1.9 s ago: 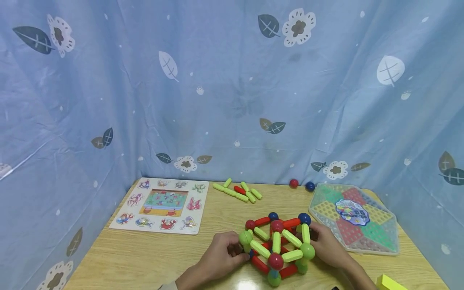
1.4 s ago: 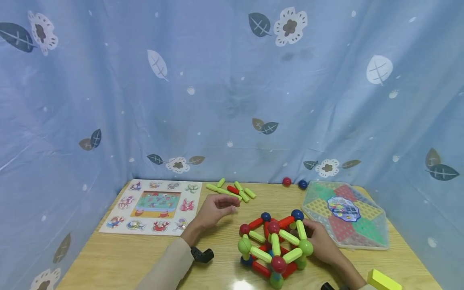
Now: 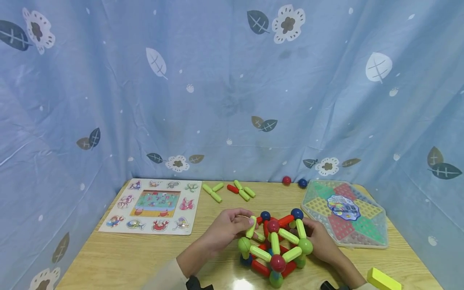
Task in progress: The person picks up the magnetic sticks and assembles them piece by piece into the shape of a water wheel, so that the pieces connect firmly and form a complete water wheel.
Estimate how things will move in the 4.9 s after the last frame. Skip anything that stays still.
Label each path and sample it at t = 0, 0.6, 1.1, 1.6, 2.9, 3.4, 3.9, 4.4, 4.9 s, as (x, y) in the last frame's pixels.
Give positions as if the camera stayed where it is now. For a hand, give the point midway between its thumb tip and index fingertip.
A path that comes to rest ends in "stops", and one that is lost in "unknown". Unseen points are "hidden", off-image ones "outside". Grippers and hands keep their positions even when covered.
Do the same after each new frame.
magnetic stick and ball wheel assembly: (275, 246) (275, 245) (276, 245) (267, 240) (260, 235) (260, 235) (258, 223) stops
lime green magnetic stick: (251, 228) (259, 235) (260, 235) (253, 220) (244, 213) (245, 219) (241, 224) (238, 235) (237, 235)
left hand: (256, 219) (268, 227) (247, 234) (242, 243) (237, 229) (235, 231) (230, 211) (225, 206) (232, 205)
right hand: (291, 232) (292, 232) (291, 231) (289, 233) (281, 228) (278, 226) (277, 212) stops

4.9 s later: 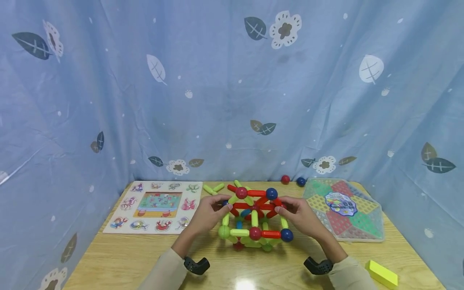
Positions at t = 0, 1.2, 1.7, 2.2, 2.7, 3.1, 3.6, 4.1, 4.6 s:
magnetic stick and ball wheel assembly: (256, 219) (265, 230) (264, 230) (262, 232) (264, 230) (261, 229) stops
lime green magnetic stick: (240, 233) (248, 248) (248, 249) (246, 250) hidden hidden hidden hidden hidden
lime green magnetic stick: hidden hidden (217, 198) (216, 192) (270, 237) (275, 242) stops
left hand: (234, 204) (230, 205) (218, 198) (220, 194) (276, 237) (283, 245) stops
right hand: (276, 207) (290, 215) (290, 225) (279, 230) (274, 229) stops

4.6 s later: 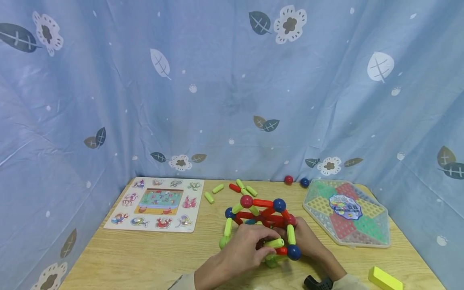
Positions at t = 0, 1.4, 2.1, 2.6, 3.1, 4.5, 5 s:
lime green magnetic stick: (209, 197) (210, 198) (220, 206) (246, 237) stops
left hand: (281, 246) (211, 201) (224, 208) (252, 244) unknown
right hand: (275, 229) (275, 230) (273, 229) (273, 227) (273, 228) (290, 220) (317, 185)

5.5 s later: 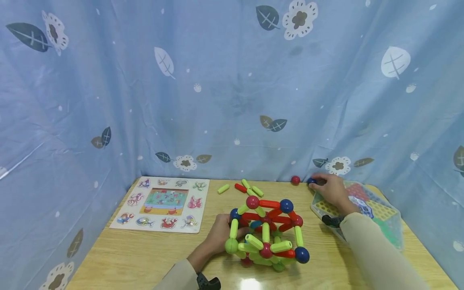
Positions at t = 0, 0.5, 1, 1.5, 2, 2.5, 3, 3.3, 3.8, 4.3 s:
blue magnetic ball: (312, 182) (305, 188) (239, 230) (240, 237) stops
red magnetic ball: (296, 180) (296, 180) (296, 180) (296, 180) (296, 180) (296, 180) (296, 180) (294, 181) (304, 183) (303, 239)
right hand: (313, 182) (310, 187) (244, 228) (243, 236) (282, 223) (340, 189) (311, 177) (297, 177) (306, 184) (307, 236)

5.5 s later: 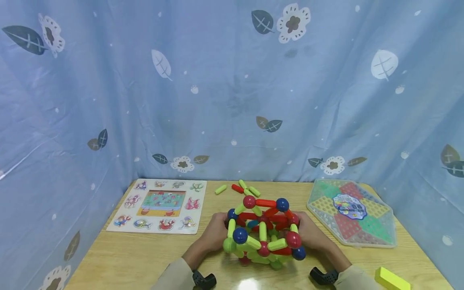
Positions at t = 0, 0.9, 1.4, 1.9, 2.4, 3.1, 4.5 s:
lime green magnetic stick: (220, 189) (222, 190) (220, 210) (232, 240) (236, 239) stops
blue magnetic ball: (240, 235) (240, 236) (240, 236) (242, 232) (248, 229) stops
left hand: (242, 228) (224, 190) (219, 207) (234, 241) (242, 238) (218, 202) (230, 185)
right hand: (280, 231) (280, 233) (308, 204) (248, 239) (250, 234) (307, 205) (287, 226)

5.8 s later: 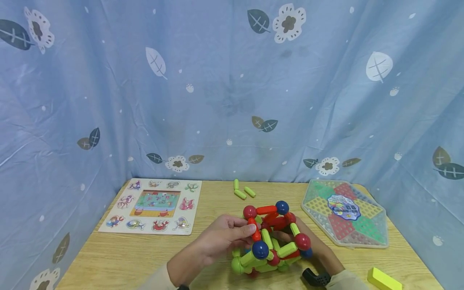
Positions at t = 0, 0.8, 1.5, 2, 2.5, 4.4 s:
lime green magnetic stick: (247, 259) (245, 258) (243, 258) (243, 258) hidden (232, 248)
lime green magnetic stick: (240, 194) (240, 194) (239, 198) (235, 187) (281, 247) (263, 245)
red magnetic stick: (254, 230) (253, 230) (252, 230) (252, 229) hidden (245, 224)
blue magnetic ball: (260, 250) (258, 250) (256, 250) (256, 250) (262, 251) (243, 243)
red magnetic ball: (303, 242) (302, 245) (300, 245) (300, 245) (304, 248) (283, 245)
left hand: (259, 232) (231, 198) (243, 201) (239, 185) (287, 245) (235, 188)

